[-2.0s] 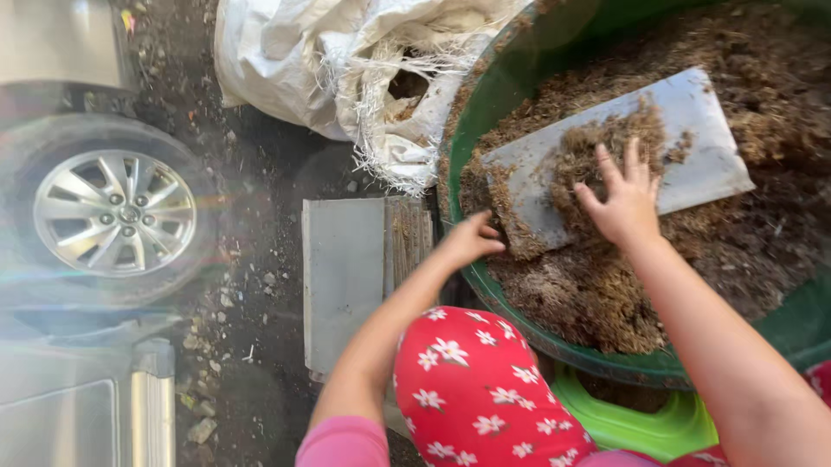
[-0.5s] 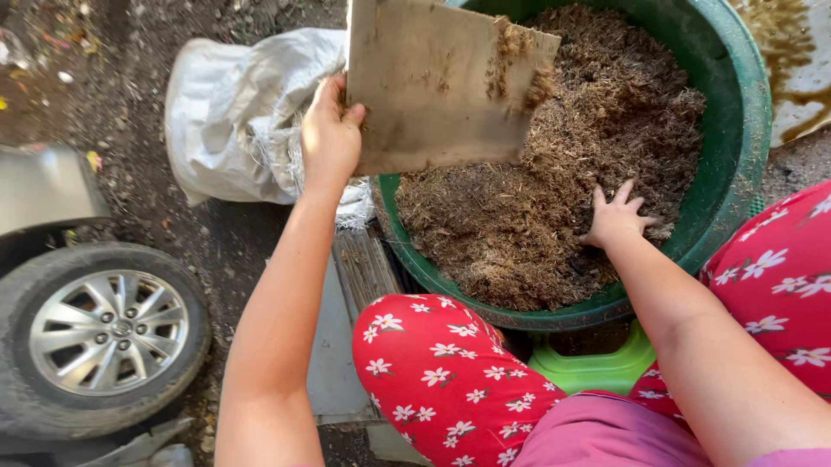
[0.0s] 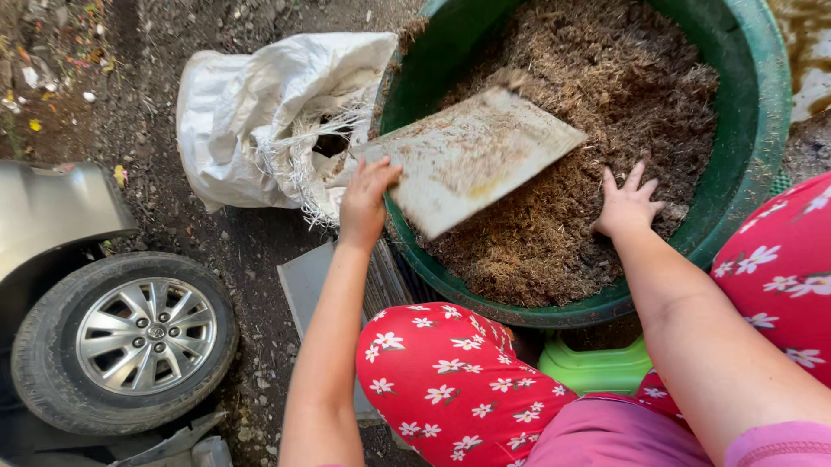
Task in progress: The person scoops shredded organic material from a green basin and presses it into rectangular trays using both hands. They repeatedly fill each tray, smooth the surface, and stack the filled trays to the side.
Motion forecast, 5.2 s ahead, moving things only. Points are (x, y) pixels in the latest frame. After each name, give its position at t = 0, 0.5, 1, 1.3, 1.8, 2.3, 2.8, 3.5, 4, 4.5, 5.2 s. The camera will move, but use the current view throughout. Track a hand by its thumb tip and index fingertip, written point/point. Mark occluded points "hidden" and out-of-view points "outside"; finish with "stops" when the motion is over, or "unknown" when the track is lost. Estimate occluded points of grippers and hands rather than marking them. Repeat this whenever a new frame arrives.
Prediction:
grey rectangular metal tray: (470, 158) (490, 166) (495, 147) (505, 158) (511, 153) (520, 151) (522, 146) (518, 149) (521, 153) (518, 144) (501, 151)
handful of brown shredded material: hidden (620, 147) (440, 210) (500, 124) (527, 135) (475, 90) (545, 140) (494, 87) (551, 68) hidden hidden
left hand: (378, 187)/(397, 169) (434, 238)/(415, 229) (472, 237)/(468, 226) (479, 233)/(471, 225) (483, 222)/(476, 220) (481, 220)/(479, 226) (478, 216)/(475, 220) (477, 216)/(475, 222) (478, 217)/(478, 222) (471, 214)/(469, 216) (463, 221)/(475, 215)
right hand: (594, 231)/(607, 167) (598, 172)/(637, 125) (433, 246)/(430, 218) (488, 152)/(490, 135) (517, 157)/(519, 132) (473, 107)/(466, 88) (535, 152)/(537, 114) (489, 104)/(487, 73) (524, 60)/(531, 23) (475, 199)/(459, 172) (614, 211)/(635, 161)

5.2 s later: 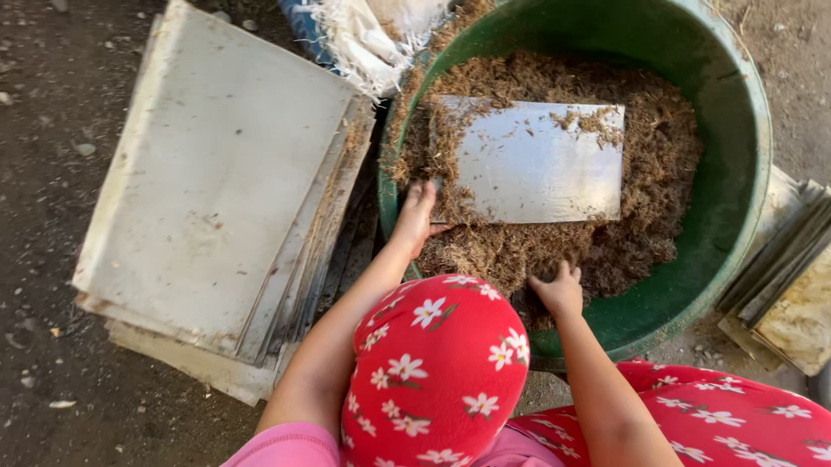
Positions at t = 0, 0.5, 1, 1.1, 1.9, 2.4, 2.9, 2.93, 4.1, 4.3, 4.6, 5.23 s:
grey rectangular metal tray: (526, 162) (533, 152) (545, 164) (543, 166) (535, 167) (513, 159) (523, 137) (528, 131) outside outside (149, 380) (205, 308)
handful of brown shredded material: hidden (515, 200) (459, 102) (467, 89) (509, 130) (616, 205) hidden hidden hidden hidden hidden hidden
left hand: (434, 182)/(432, 179) (460, 201)/(457, 177) (451, 209)/(446, 195) (451, 208)/(446, 196) (446, 200)/(447, 202) (428, 193)/(425, 185) (476, 116)/(474, 110) (481, 102)/(479, 95) outside outside outside (225, 374)/(220, 383)
right hand: (527, 275)/(564, 253) (517, 226)/(544, 179) (439, 121)/(429, 101) (451, 104)/(443, 85) (487, 126)/(485, 99) (590, 197)/(606, 173) (548, 257)/(581, 242) (544, 259)/(575, 244) (537, 266)/(553, 250) (536, 259)/(551, 242) (534, 246)/(546, 231) (546, 268)/(551, 253)

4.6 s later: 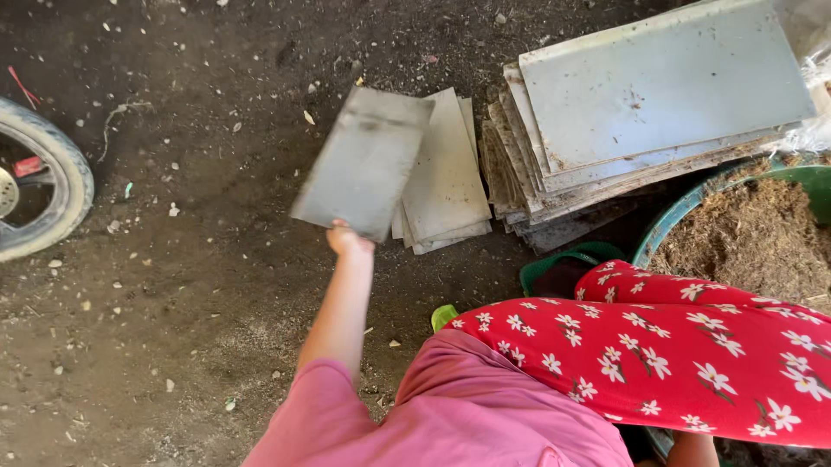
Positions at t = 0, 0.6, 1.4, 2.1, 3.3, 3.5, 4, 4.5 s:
grey rectangular metal tray: (364, 162) (438, 162) hidden hidden hidden hidden hidden (533, 174)
left hand: (329, 222)/(339, 215) (427, 202)/(409, 205) (714, 254)/(744, 252) (670, 251)/(692, 242) (658, 240)/(686, 231) (662, 241)/(691, 231) (681, 254)/(709, 243) (690, 262)/(712, 254)
right hand: (697, 358)/(710, 361) (700, 378)/(706, 376) outside outside outside outside outside outside

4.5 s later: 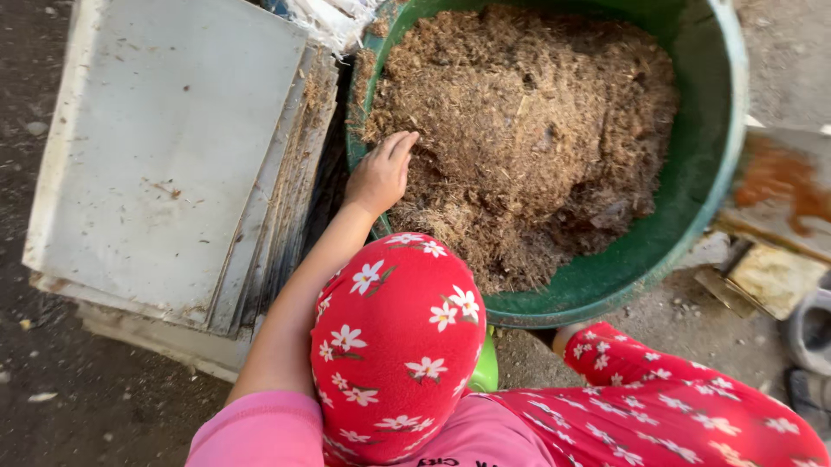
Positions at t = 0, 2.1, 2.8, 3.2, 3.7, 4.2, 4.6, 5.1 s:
oil-stained rectangular metal tray: (782, 188) (691, 87) (505, 121) (505, 121) (504, 120) (501, 122) (505, 120) (507, 127)
handful of brown shredded material: hidden hidden hidden hidden (496, 236) (436, 137) (510, 150) (500, 138)
left hand: (408, 158)/(412, 135) (408, 162)/(414, 136) (406, 164)/(406, 129) (404, 162)/(399, 124) (430, 183)/(427, 157) (383, 145)/(377, 120) (389, 166)/(392, 119) (404, 168)/(401, 125)
right hand: outside (807, 133)/(774, 102) (537, 208)/(555, 212) (448, 258)/(500, 224) (476, 252)/(505, 221) (389, 153)/(405, 116) (481, 156)/(491, 135) (477, 149)/(497, 116)

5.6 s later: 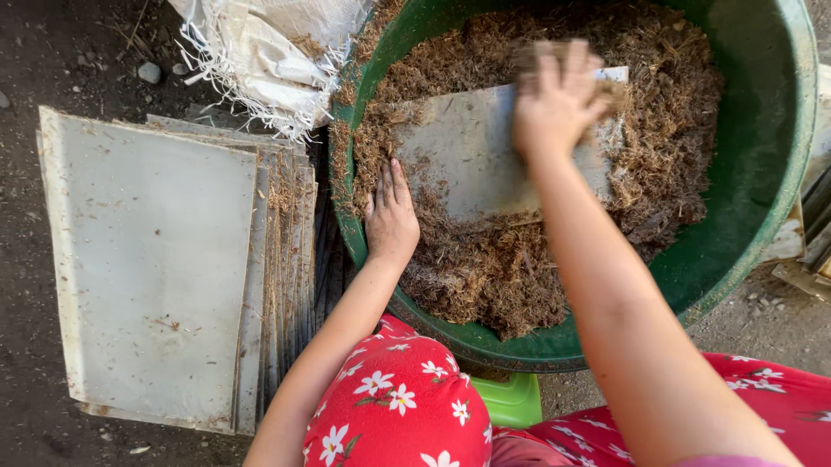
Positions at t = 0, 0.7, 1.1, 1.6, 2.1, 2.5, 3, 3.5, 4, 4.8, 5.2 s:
oil-stained rectangular metal tray: (509, 149) (514, 146) (514, 146) (521, 143) (531, 144) (524, 144) (519, 143) (516, 146) (524, 142) (526, 153) (522, 143)
handful of brown shredded material: (561, 75) (490, 197) (460, 249) (440, 181) (452, 65) (482, 184) (539, 184) (563, 157) (422, 155) hidden hidden
left hand: (402, 204)/(390, 163) (387, 173)/(381, 150) (383, 178)/(386, 157) (422, 207)/(417, 186) (423, 226)/(415, 203) (414, 226)/(412, 207) (414, 212)/(412, 201) (408, 219)/(401, 204) (401, 218)/(396, 189) (411, 203)/(408, 190) (418, 179)/(406, 166)
right hand: (532, 77)/(544, 44) (483, 271)/(494, 241) (465, 285)/(444, 262) (416, 224)/(400, 180) (432, 85)/(433, 47) (470, 217)/(468, 198) (525, 190)/(561, 152) (539, 156)/(567, 118) (405, 169)/(417, 122) (628, 196)/(637, 185) (472, 290)/(509, 240)

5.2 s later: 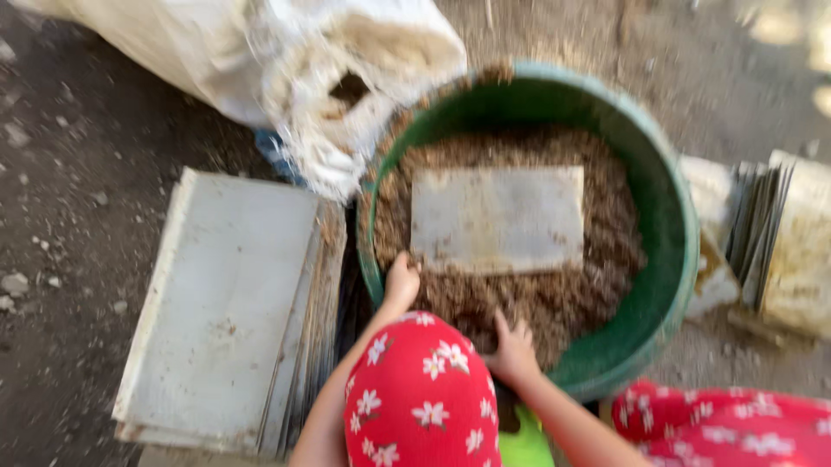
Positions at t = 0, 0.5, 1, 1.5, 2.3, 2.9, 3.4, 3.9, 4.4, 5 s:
oil-stained rectangular metal tray: (497, 219) (498, 220) (494, 230) (487, 244) (497, 231) (488, 230) (484, 223) (584, 151) (489, 225) (497, 220)
handful of brown shredded material: hidden (518, 305) (470, 229) (573, 214) (468, 173) (538, 245) hidden hidden hidden hidden
left hand: (419, 259)/(409, 251) (419, 261)/(411, 251) (406, 282)/(406, 271) (402, 292)/(393, 278) (411, 286)/(404, 280) (412, 291)/(399, 282) (414, 217)/(408, 212) (483, 118)/(512, 108) (390, 238)/(408, 226) (429, 251)/(430, 245)
right hand: (474, 360)/(501, 309) (515, 314)/(521, 276) (435, 255)/(431, 222) (569, 203)/(579, 189) (451, 199)/(446, 182) (518, 251)/(524, 225) (486, 315)/(536, 299) (471, 347)/(506, 308) (474, 344)/(511, 310) (483, 339)/(524, 305)

